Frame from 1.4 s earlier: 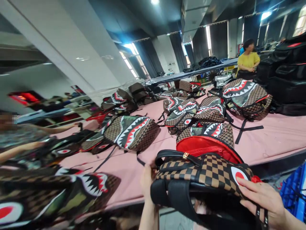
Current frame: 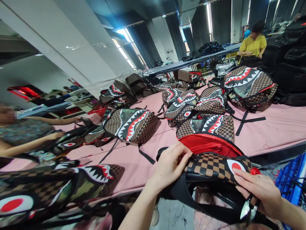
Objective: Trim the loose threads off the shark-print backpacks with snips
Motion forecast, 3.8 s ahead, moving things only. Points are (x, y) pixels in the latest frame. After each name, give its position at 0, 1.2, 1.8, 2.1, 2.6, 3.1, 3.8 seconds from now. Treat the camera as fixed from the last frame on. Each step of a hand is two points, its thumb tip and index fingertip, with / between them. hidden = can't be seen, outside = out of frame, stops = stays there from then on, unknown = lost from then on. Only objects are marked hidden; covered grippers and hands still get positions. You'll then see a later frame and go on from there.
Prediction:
shark-print checkered backpack: (210, 180) (211, 180) (214, 166) (226, 162) (229, 160) (232, 161) (230, 163)
red-handled thread snips: (254, 172) hidden (237, 143) (268, 136) (273, 134) (287, 127) (249, 139)
left hand: (190, 154)/(190, 157) (191, 154)/(193, 155) (165, 135)/(166, 135) (190, 139)/(191, 129) (192, 132)/(198, 135) (213, 132)/(216, 128) (217, 134)/(218, 138)
right hand: (244, 188)/(235, 179) (209, 152)/(210, 154) (229, 149)/(227, 142) (261, 141)/(260, 136) (267, 140)/(266, 135) (277, 128)/(276, 122) (252, 145)/(249, 137)

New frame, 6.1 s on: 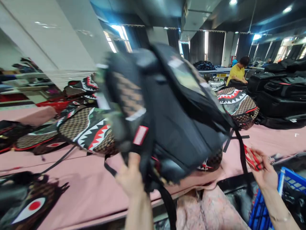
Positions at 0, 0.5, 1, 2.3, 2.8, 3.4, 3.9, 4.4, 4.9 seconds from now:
shark-print checkered backpack: (165, 115) (62, 136) (62, 136) (62, 136) (62, 136) hidden hidden hidden hidden
shark-print checkered backpack: (208, 161) (193, 144) (189, 159) (178, 198) (177, 185) (177, 187) (178, 189) (180, 185) (180, 184)
red-handled thread snips: (252, 158) (242, 188) (248, 181) (183, 155) (206, 155) (229, 179) (231, 184) (236, 203) (233, 189)
left hand: (133, 149)/(138, 158) (203, 149)/(200, 135) (199, 189)/(207, 179) (173, 155)/(174, 156) (184, 161)/(184, 167) (220, 193)/(215, 191) (224, 200)/(216, 193) (223, 195)/(218, 189) (218, 179)/(219, 181)
right hand: (263, 160)/(255, 154) (241, 178)/(237, 180) (243, 175)/(241, 176) (180, 159)/(180, 157) (201, 152)/(202, 155) (225, 178)/(227, 180) (225, 183)/(226, 180) (233, 188)/(231, 186) (231, 190)/(234, 196)

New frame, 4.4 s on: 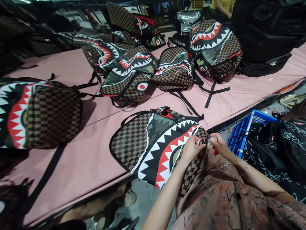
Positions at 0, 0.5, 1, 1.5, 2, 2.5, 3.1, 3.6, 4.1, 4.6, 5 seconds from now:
red-handled thread snips: (215, 147) (212, 139) (208, 137) (212, 136) (207, 134) (206, 134) (207, 151) (203, 145) (205, 127) (203, 125) (202, 126)
left hand: (204, 145)/(199, 141) (198, 134)/(199, 135) (199, 135)/(200, 137) (196, 135)/(201, 130) (197, 134)/(201, 132) (195, 133)/(197, 135) (192, 148)/(196, 148) (192, 149)/(194, 151) (197, 163)/(188, 151) stops
right hand: (212, 138)/(210, 137) (210, 140)/(213, 143) (205, 139)/(207, 140) (208, 139)/(210, 140) (205, 138)/(207, 138) (203, 137)/(205, 137) (205, 152)/(204, 150) (203, 146)/(202, 144) (204, 133)/(202, 132) stops

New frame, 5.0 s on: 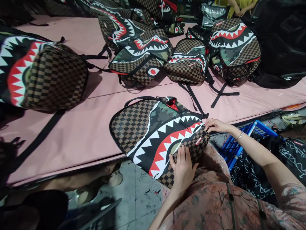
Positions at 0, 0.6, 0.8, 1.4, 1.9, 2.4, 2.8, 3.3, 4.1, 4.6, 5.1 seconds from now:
shark-print checkered backpack: (159, 137) (159, 139) (159, 139) (154, 144) (154, 143) stops
red-handled thread snips: (207, 126) (205, 127) (204, 128) (207, 140) (208, 144) (205, 143) (203, 145) (204, 144) (204, 145) (203, 146) (200, 147)
left hand: (194, 161)/(189, 148) (195, 161)/(189, 148) (195, 161)/(189, 148) (184, 169)/(180, 154) (187, 161)/(188, 154) (185, 164)/(188, 159) (185, 164)/(188, 160) (184, 165)/(188, 160) (184, 165)/(187, 161) (183, 166)/(187, 162) (176, 171)/(179, 169)
right hand: (208, 133)/(205, 132) (202, 139)/(200, 138) (200, 140)/(198, 140) (199, 141)/(199, 141) (197, 144)/(201, 144) (195, 144)/(199, 145) (195, 146)/(198, 146) (196, 146)/(198, 145) (196, 146)/(199, 146) (194, 147)/(197, 147) (190, 150)/(194, 149)

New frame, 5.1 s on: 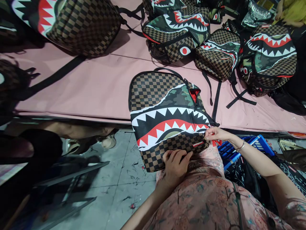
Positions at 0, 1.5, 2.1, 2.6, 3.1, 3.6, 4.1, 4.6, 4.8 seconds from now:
shark-print checkered backpack: (169, 120) (175, 121) (217, 112) (218, 117) (225, 117) (231, 121) stops
red-handled thread snips: (215, 141) (233, 134) (263, 139) (226, 144) (211, 135) (204, 132) (209, 137) stops
left hand: (188, 155)/(192, 154) (181, 143)/(184, 137) (183, 150)/(181, 147) (176, 132)/(175, 119) (193, 134)/(192, 119) (198, 137)/(198, 135) (195, 135)/(195, 136) stops
right hand: (206, 140)/(207, 140) (238, 129)/(234, 130) (271, 138)/(264, 137) (227, 135)/(223, 132) (207, 130)/(204, 129) (197, 126)/(198, 131) (208, 140)/(205, 136) (206, 138)/(203, 135) (205, 137)/(202, 135)

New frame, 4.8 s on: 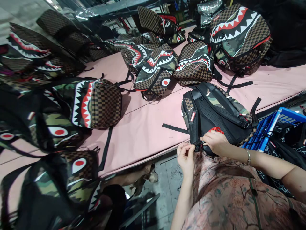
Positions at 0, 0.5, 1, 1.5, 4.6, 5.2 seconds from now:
red-handled thread snips: (207, 139) (206, 138) (203, 132) (189, 128) (207, 145) (205, 143)
left hand: (193, 146)/(193, 147) (187, 146)/(187, 149) (178, 150)/(185, 148) (191, 142)/(188, 137) (109, 220)/(116, 204) (192, 152)/(194, 147)
right hand: (203, 142)/(202, 141) (202, 143)/(200, 141) (199, 135)/(198, 133) (185, 131)/(187, 127) (200, 138)/(202, 140) (205, 146)/(201, 140)

